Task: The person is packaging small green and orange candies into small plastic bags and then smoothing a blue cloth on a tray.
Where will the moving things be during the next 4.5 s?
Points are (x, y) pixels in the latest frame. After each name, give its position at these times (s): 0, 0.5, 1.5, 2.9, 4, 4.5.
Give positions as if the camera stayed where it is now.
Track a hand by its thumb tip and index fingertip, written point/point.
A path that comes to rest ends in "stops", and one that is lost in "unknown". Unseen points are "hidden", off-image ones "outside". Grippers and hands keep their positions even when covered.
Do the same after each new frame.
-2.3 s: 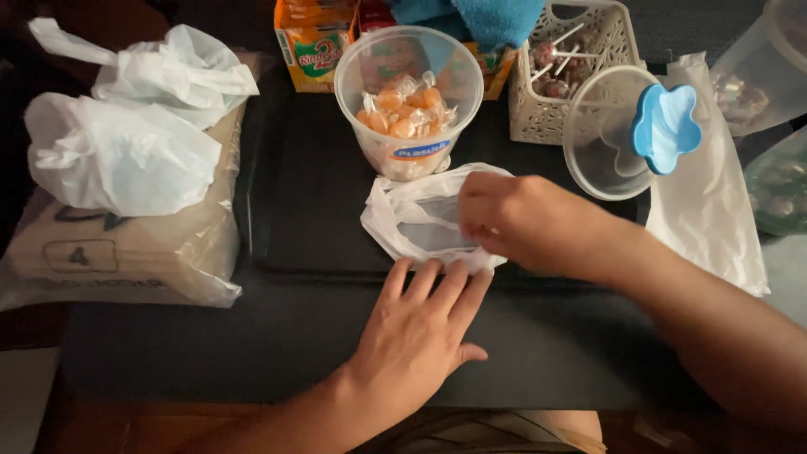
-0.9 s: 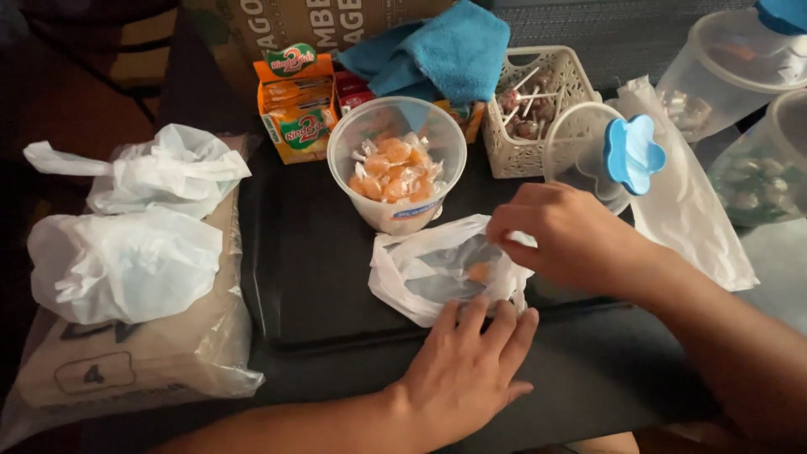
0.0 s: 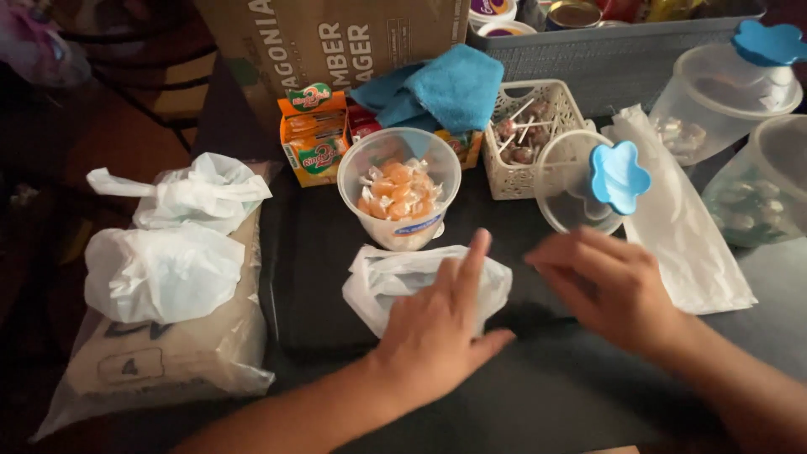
white plastic bag: (410, 285) (452, 288) (595, 328) (526, 288) (457, 333) (453, 316)
left hand: (503, 334)/(483, 235) (436, 238)/(425, 190) (396, 363)/(393, 362) (445, 338)/(470, 312) (426, 285)/(428, 290) (360, 252)/(385, 238)
right hand: (540, 267)/(532, 257) (503, 332)/(510, 295) (687, 267)/(687, 268) (627, 238)/(637, 242) (541, 348)/(540, 319) (557, 345)/(559, 318)

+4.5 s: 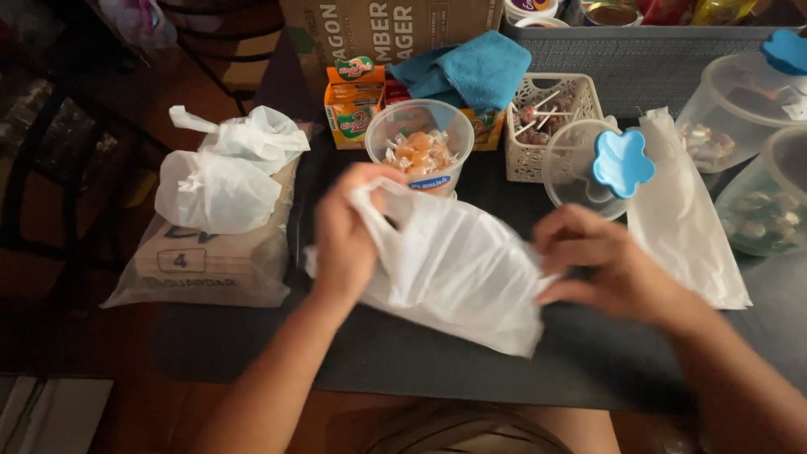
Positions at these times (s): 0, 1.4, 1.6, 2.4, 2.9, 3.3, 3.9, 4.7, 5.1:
white plastic bag: (451, 267) (607, 347) (682, 266) (728, 207) (701, 205) (677, 238) (677, 228) (657, 217) (657, 217)
clear lid with blue flower handle: (596, 168) (596, 168) (596, 168) (596, 168) (596, 168) (596, 168) (596, 168) (601, 148) (440, 115)
left hand: (377, 188)/(400, 181) (436, 261)/(463, 219) (583, 117)/(638, 72) (712, 389)/(720, 291) (718, 395)/(697, 293) (719, 396)/(693, 298) (735, 393)/(702, 296) (473, 194)/(386, 112) (444, 194)/(356, 117)
right hand: (538, 298)/(544, 276) (700, 359)/(675, 332) (764, 347)/(737, 342) (750, 305)/(746, 286) (623, 236)/(633, 217) (592, 175)/(600, 140) (625, 130)/(629, 112) (605, 166)/(623, 125) (443, 131)/(452, 85)

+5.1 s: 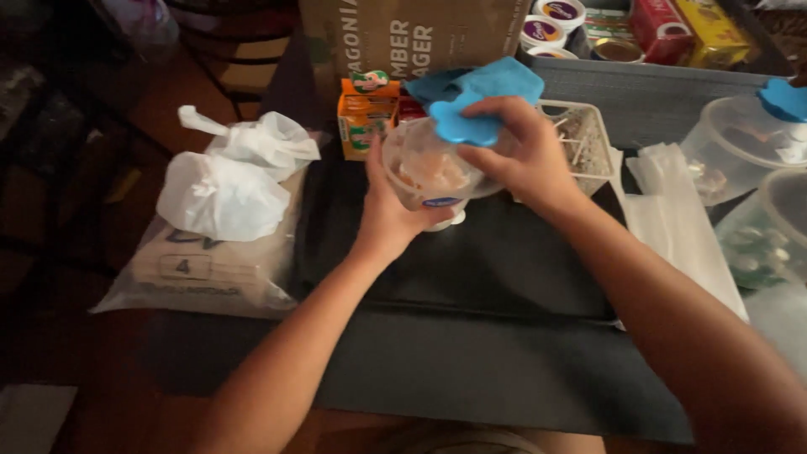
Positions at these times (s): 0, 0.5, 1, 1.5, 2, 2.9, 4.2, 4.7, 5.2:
clear tub of orange candies: (426, 174) (428, 176) outside hidden hidden outside stops
clear lid with blue flower handle: (459, 139) (433, 148) outside hidden hidden outside stops
white plastic bag of green candies: (222, 197) (222, 197) (222, 197) (222, 197) (239, 190) (521, 258) (553, 290) (532, 284) (515, 255)
left hand: (457, 217)/(372, 134) (462, 218)/(394, 127) (468, 264)/(476, 212) (393, 206)/(397, 193) (215, 158)/(219, 153) (535, 244)/(522, 205) (529, 273)/(514, 268) (518, 281)/(503, 261) (489, 284)/(509, 224)
right hand: (463, 155)/(474, 111) (425, 220)/(443, 125) outside unknown

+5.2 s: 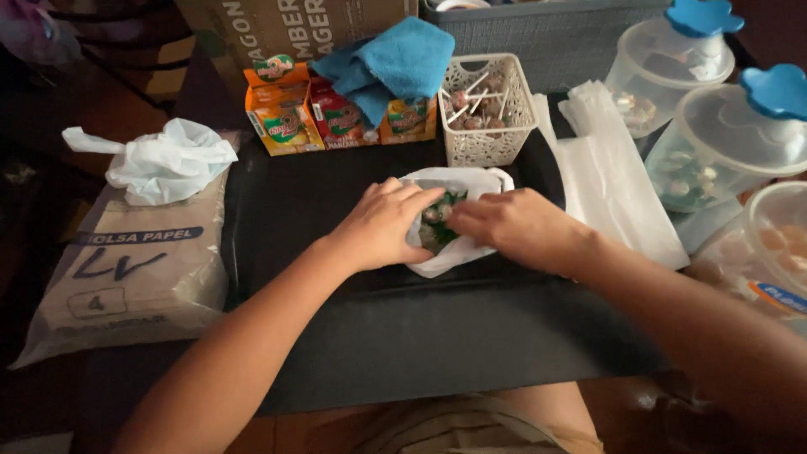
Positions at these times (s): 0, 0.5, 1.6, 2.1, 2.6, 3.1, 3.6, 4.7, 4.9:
white plastic bag of green candies: (451, 222) (453, 232) (445, 234) (444, 235) (443, 235) (443, 235) (443, 235) (363, 244) (360, 242)
clear tub of green candies: (709, 158) (709, 158) (726, 150) (729, 147) (586, 57) (347, 159) (350, 152) stops
clear lid with blue flower handle: (753, 116) (753, 116) (787, 99) (799, 97) outside (331, 109) (497, 87) (467, 209) (458, 219)
left hand: (428, 256)/(439, 192) (422, 261)/(422, 202) (404, 269)/(420, 204) (407, 266)/(421, 205) (381, 218)/(361, 144) (375, 199)/(285, 114) (319, 217)/(281, 157) (370, 293)/(380, 287) (331, 274)/(348, 260)
right hand: (466, 244)/(463, 225) (484, 267)/(498, 217) outside/(798, 49) (794, 123)/(792, 75) outside (348, 128)/(359, 83) (508, 96)/(527, 75) (480, 226)/(454, 196) (461, 221)/(433, 195)

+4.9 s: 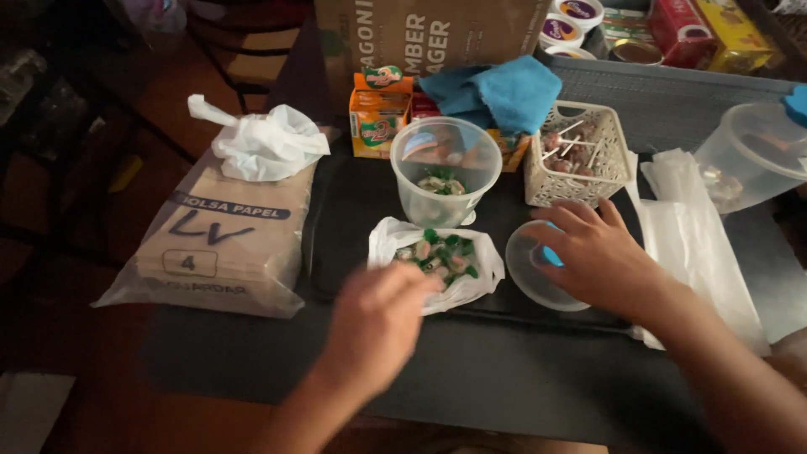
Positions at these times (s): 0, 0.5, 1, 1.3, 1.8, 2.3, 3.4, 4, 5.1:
white plastic bag of green candies: (438, 262) (434, 267) (419, 277) (441, 273) (425, 275) (438, 270) (440, 269) (420, 272) (430, 274)
clear lid with blue flower handle: (552, 262) (506, 248) stops
left hand: (418, 289)/(437, 279) (433, 319)/(392, 232) (421, 294)/(387, 245) (424, 298)/(384, 245) (416, 297)/(411, 256) (413, 291)/(395, 232) (415, 294)/(394, 233) (420, 297)/(391, 230) (432, 309)/(392, 232)
right hand: (538, 262)/(517, 231) (474, 264)/(474, 251) (441, 263)/(430, 257) (468, 213)/(454, 211) (459, 255)/(449, 255) (464, 181)/(457, 168) (464, 152)/(459, 153) (444, 264)/(446, 261) (458, 257)/(449, 251)

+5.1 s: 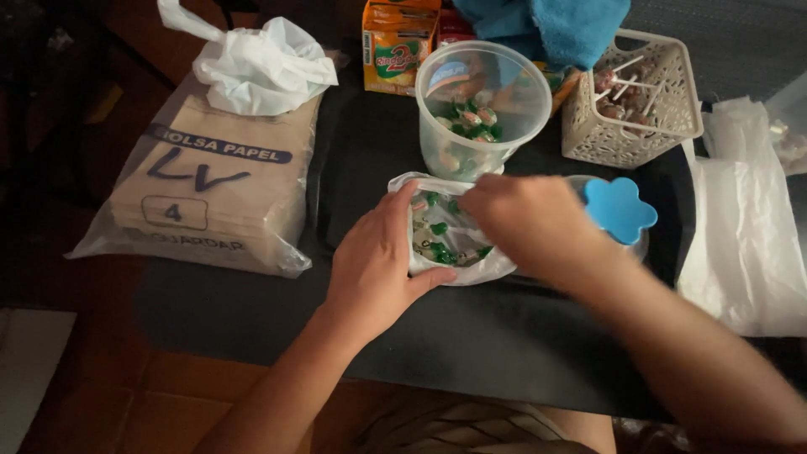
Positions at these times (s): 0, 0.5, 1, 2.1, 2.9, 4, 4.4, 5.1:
right hand: (487, 216)/(478, 208) (493, 140)/(490, 132) (476, 216)/(467, 220) (461, 245)/(456, 235) (512, 102)/(512, 92) (446, 276)/(426, 252) (441, 241)/(441, 242) (457, 246)/(442, 241)

